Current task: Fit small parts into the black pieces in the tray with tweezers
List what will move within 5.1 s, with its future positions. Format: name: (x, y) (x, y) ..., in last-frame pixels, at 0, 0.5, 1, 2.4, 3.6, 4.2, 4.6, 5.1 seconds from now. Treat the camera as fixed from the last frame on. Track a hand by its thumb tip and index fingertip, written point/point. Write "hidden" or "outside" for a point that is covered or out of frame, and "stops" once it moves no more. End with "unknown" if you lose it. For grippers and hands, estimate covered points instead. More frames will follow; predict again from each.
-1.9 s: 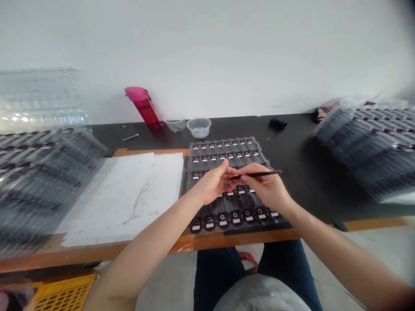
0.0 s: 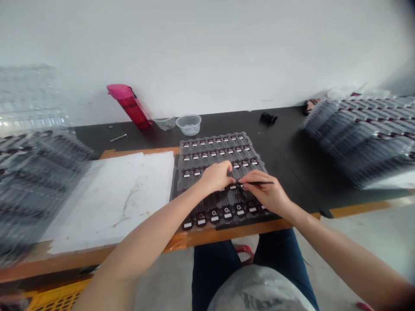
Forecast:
black tweezers: (255, 183) (257, 182) (270, 172) (255, 175) (240, 179) stops
left hand: (234, 181)/(230, 173) (234, 182)/(231, 173) (226, 151)/(229, 168) (225, 157)/(226, 170) (224, 184)/(218, 176) stops
right hand: (246, 184)/(240, 183) (248, 183)/(242, 182) (255, 174)/(251, 170) (241, 177)/(236, 174) (230, 182)/(225, 182) stops

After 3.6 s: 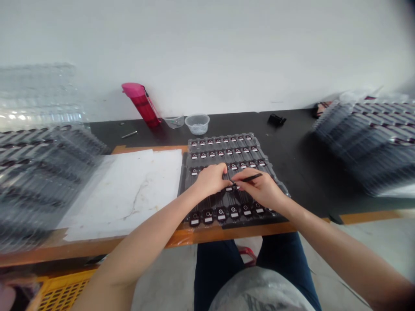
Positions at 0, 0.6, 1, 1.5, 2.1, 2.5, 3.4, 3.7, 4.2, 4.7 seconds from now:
black tweezers: (248, 179) (250, 177) (250, 178) (251, 178) (261, 174) (248, 178) (252, 177) (240, 181) (235, 184) (234, 186)
left hand: (231, 183)/(225, 175) (229, 184)/(225, 175) (229, 184)/(226, 175) (230, 184)/(226, 175) (218, 153)/(227, 167) (220, 153)/(231, 171) (222, 161)/(221, 170) (220, 179)/(215, 174) (219, 182)/(216, 176) (218, 184)/(216, 176)
right hand: (238, 182)/(233, 182) (240, 181)/(234, 180) (240, 182)/(234, 181) (240, 182)/(235, 180) (246, 176)/(241, 173) (236, 180)/(230, 178) (238, 179)/(232, 178) (231, 184)/(224, 184) (228, 186)/(219, 187) (227, 187)/(219, 189)

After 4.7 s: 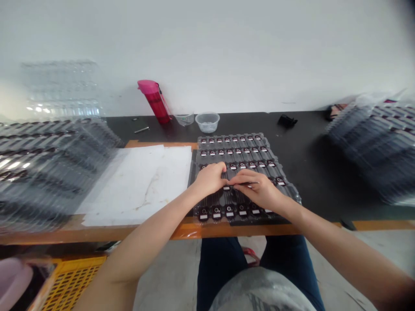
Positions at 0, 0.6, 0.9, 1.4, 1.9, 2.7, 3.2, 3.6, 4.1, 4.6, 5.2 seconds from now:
black tweezers: (244, 184) (244, 184) (245, 185) (245, 185) (246, 185) (254, 169) (242, 172) (241, 171) (240, 171) (245, 172) (233, 180)
left hand: (227, 181)/(225, 174) (227, 182)/(225, 174) (227, 182)/(225, 174) (226, 181)/(225, 174) (228, 182)/(225, 174) (214, 150)/(224, 162) (210, 152)/(223, 163) (212, 152)/(223, 164) (212, 153)/(223, 164) (214, 155)/(217, 163) (218, 179)/(214, 174)
right hand: (238, 185)/(229, 186) (237, 185)/(228, 187) (236, 186)/(228, 188) (237, 186)/(229, 188) (238, 185)/(231, 187) (242, 172)/(238, 168) (231, 174)/(225, 172) (231, 173)/(225, 171) (230, 173)/(224, 172) (232, 175)/(226, 173) (224, 183)/(216, 184)

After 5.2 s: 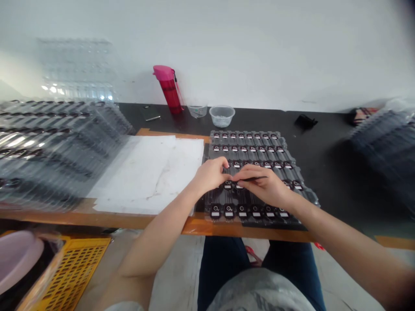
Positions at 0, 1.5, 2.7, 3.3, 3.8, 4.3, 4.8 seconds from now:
black tweezers: (251, 179) (246, 181) (255, 167) (253, 170) (253, 171) (257, 169) (245, 172)
left hand: (231, 176)/(228, 170) (230, 179)/(227, 172) (219, 146)/(232, 157) (221, 146)/(233, 159) (222, 146)/(234, 160) (224, 147)/(234, 162) (223, 165)/(219, 168)
right hand: (241, 182)/(232, 182) (239, 183)/(230, 184) (243, 168)/(237, 166) (243, 171)/(236, 170) (244, 172)/(237, 172) (245, 172)/(238, 171) (232, 175)/(229, 174)

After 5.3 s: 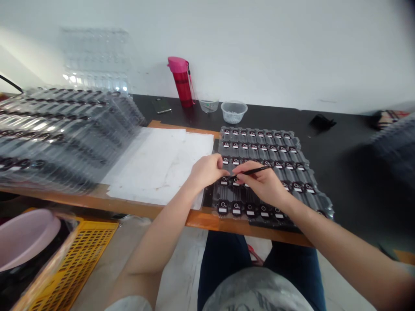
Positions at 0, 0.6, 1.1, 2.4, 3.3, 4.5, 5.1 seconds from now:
black tweezers: (252, 171) (250, 174) (262, 172) (381, 229) (384, 229) (399, 230) (395, 231)
left hand: (229, 173)/(220, 170) (227, 177)/(220, 173) (226, 176)/(219, 172) (279, 179)/(300, 185) (284, 181)/(303, 187) (334, 204)/(324, 204) (324, 206)/(314, 195)
right hand: (238, 175)/(234, 174) (238, 177)/(233, 176) (251, 175)/(247, 172) (345, 221)/(347, 213) (346, 221)/(351, 214) (375, 223)/(368, 217) (369, 223)/(361, 218)

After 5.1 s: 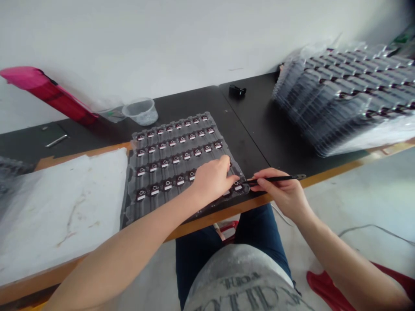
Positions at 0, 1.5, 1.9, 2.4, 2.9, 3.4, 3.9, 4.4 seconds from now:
black tweezers: (275, 179) (257, 188) (248, 189) (256, 192) (262, 194) stops
left hand: (237, 177)/(227, 171) (207, 153)/(222, 171) (203, 153)/(221, 172) (204, 153)/(222, 172) (222, 182)/(217, 177) (225, 184)/(218, 178) stops
right hand: (260, 180)/(256, 177) (239, 191)/(231, 187) (232, 192)/(223, 189) (240, 194)/(233, 190) (245, 194)/(238, 191) (245, 195)/(237, 192) unknown

